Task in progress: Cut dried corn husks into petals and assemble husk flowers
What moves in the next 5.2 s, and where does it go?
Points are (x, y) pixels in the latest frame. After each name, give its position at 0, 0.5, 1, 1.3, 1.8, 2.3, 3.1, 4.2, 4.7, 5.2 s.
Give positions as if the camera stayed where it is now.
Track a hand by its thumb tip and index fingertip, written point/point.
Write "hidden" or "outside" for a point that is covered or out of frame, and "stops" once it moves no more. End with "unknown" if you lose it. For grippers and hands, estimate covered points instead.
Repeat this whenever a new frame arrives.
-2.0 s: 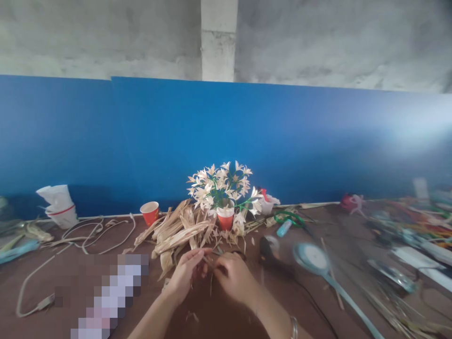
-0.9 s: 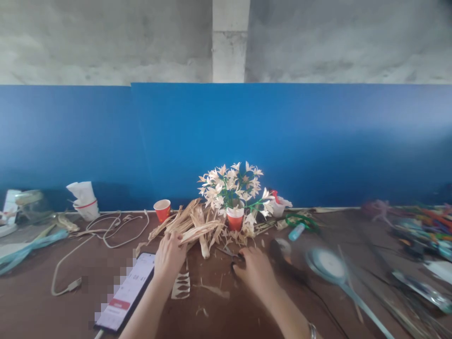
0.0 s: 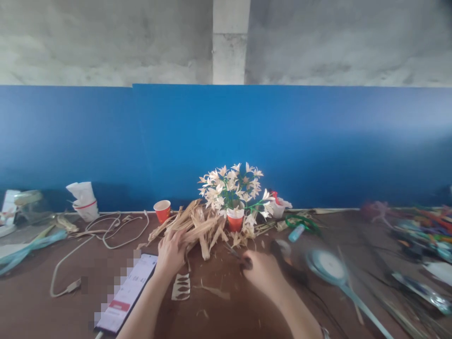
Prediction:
black-handled scissors: (241, 259) (241, 253) (238, 253) (231, 252) (220, 241) (242, 246) (248, 244) (237, 254) (251, 238) (233, 246)
large dried corn husk: (198, 231) (166, 229) (174, 225) (184, 226) (202, 230) (191, 231) (192, 232) (208, 262) (205, 261) (201, 263)
left hand: (182, 241)/(185, 231) (170, 232)/(168, 232) (184, 231)/(180, 226) (188, 232)/(187, 233) (206, 244)/(208, 246) (194, 236)/(195, 234) (194, 236)/(193, 235) (208, 261)/(222, 248) (202, 262)/(218, 247) (199, 263)/(219, 250)
right hand: (249, 268)/(243, 262) (246, 263)/(240, 257) (241, 264)/(239, 255) (228, 259)/(227, 246) (212, 241)/(213, 229) (252, 261)/(240, 240) (251, 252)/(246, 241) (232, 265)/(227, 257) (248, 248)/(241, 238) (235, 253)/(232, 243)

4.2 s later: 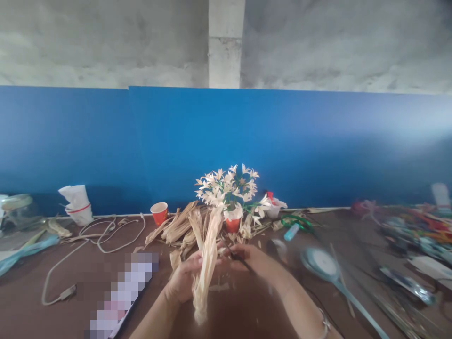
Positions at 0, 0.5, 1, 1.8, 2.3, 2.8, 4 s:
black-handled scissors: (234, 254) (248, 239) (231, 247) (237, 250) (247, 244) (235, 246) (225, 275)
large dried corn husk: (208, 262) (205, 260) (202, 262) (200, 237) (251, 220) (235, 216) (203, 221)
left hand: (206, 262)/(220, 248) (200, 263)/(216, 248) (198, 265)/(217, 251) (200, 247)/(199, 244) (192, 239)/(192, 241) (197, 240)/(201, 245) (193, 242)/(190, 253)
right hand: (230, 265)/(225, 258) (245, 248)/(239, 238) (232, 253)/(230, 243) (227, 254)/(231, 240) (237, 232)/(246, 228) (230, 238)/(235, 229) (214, 285)/(215, 287)

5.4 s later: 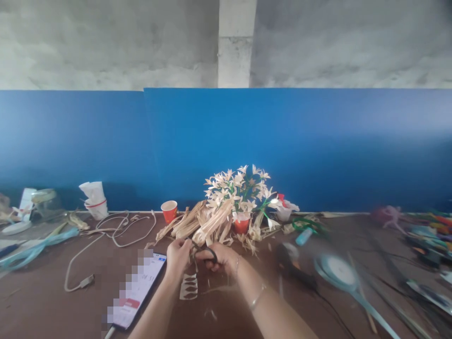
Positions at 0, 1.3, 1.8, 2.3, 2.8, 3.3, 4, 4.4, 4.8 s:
black-handled scissors: (201, 252) (199, 251) (200, 251) (201, 259) (233, 264) (252, 269) (237, 255) (250, 247) (242, 257)
large dried corn husk: (213, 223) (209, 216) (210, 218) (218, 234) (223, 232) (191, 219) (204, 234) (208, 237) (211, 240)
left hand: (189, 242)/(190, 250) (187, 238)/(188, 247) (187, 237)/(187, 247) (187, 236)/(190, 239) (205, 254)/(207, 237) (200, 236)/(192, 230) (217, 276)/(229, 240) (226, 254)/(227, 261) (231, 256)/(229, 264)
right hand: (196, 256)/(201, 262) (193, 248)/(198, 262) (192, 252)/(196, 261) (196, 263)/(201, 269) (228, 272)/(229, 277) (260, 280)/(248, 285) (226, 268)/(230, 258) (236, 255)/(241, 249) (230, 261)/(233, 253)

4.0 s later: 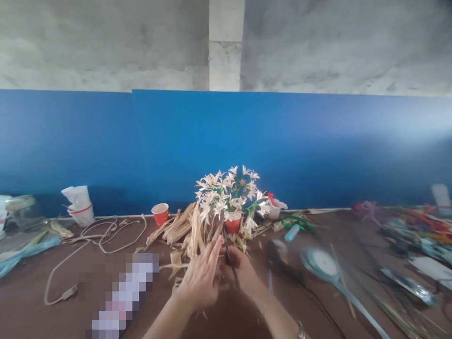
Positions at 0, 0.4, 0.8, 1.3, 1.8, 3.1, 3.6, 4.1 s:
black-handled scissors: (228, 254) (241, 245) (233, 256) (231, 255) (217, 260) (206, 250) stops
large dried corn husk: (196, 235) (200, 238) (202, 240) (203, 243) hidden (199, 239) stops
left hand: (209, 277)/(220, 240) (218, 254)/(219, 261) (222, 256)/(220, 264) (214, 250)/(214, 258) unknown
right hand: (218, 267)/(222, 258) (227, 254)/(232, 248) (221, 261)/(225, 252) (221, 264)/(224, 252) (222, 271)/(219, 266) (266, 215)/(262, 211) (365, 184)/(376, 175) unknown

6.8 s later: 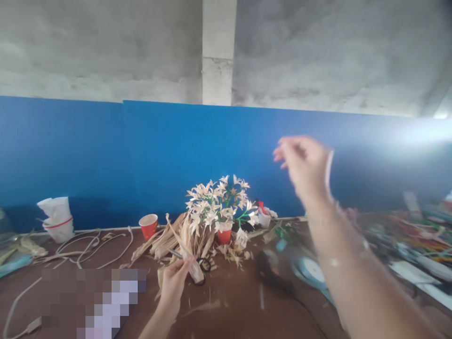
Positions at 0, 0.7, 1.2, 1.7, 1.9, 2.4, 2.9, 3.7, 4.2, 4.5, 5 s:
black-handled scissors: (196, 264) (208, 275) (206, 282) (207, 284) (207, 284) (209, 284) (211, 286) stops
left hand: (194, 257)/(196, 258) (200, 260)/(203, 262) (185, 251)/(177, 263) (189, 254)/(181, 263) (189, 253)/(181, 264) (187, 250)/(181, 261) (188, 250)/(184, 257) (189, 252)/(188, 261) stops
right hand: (269, 167)/(262, 172) (210, 292)/(203, 278) (199, 300)/(202, 293) (199, 294)/(202, 294) (198, 292)/(202, 293) (198, 291)/(204, 294) (201, 294)/(206, 296) (206, 300)/(210, 302) stops

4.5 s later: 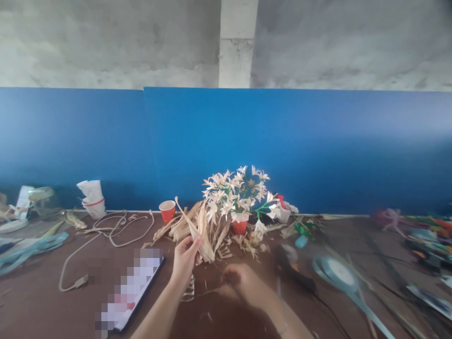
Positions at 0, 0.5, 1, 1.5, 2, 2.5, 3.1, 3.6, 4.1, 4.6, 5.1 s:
left hand: (203, 237)/(201, 246) (203, 237)/(201, 247) (203, 237)/(200, 245) (203, 240)/(202, 246) (206, 240)/(205, 245) (208, 241)/(207, 248) (203, 239)/(202, 239) (206, 240)/(205, 239) (206, 243)/(207, 240) (209, 245)/(209, 244) (211, 246)/(210, 247)
right hand: (220, 282)/(223, 287) (220, 285)/(224, 288) (220, 287)/(224, 285) (218, 286)/(224, 284) (219, 283)/(225, 281) (220, 281)/(225, 280) (228, 281)/(231, 282) (230, 283)/(232, 283) (231, 286)/(232, 288) stops

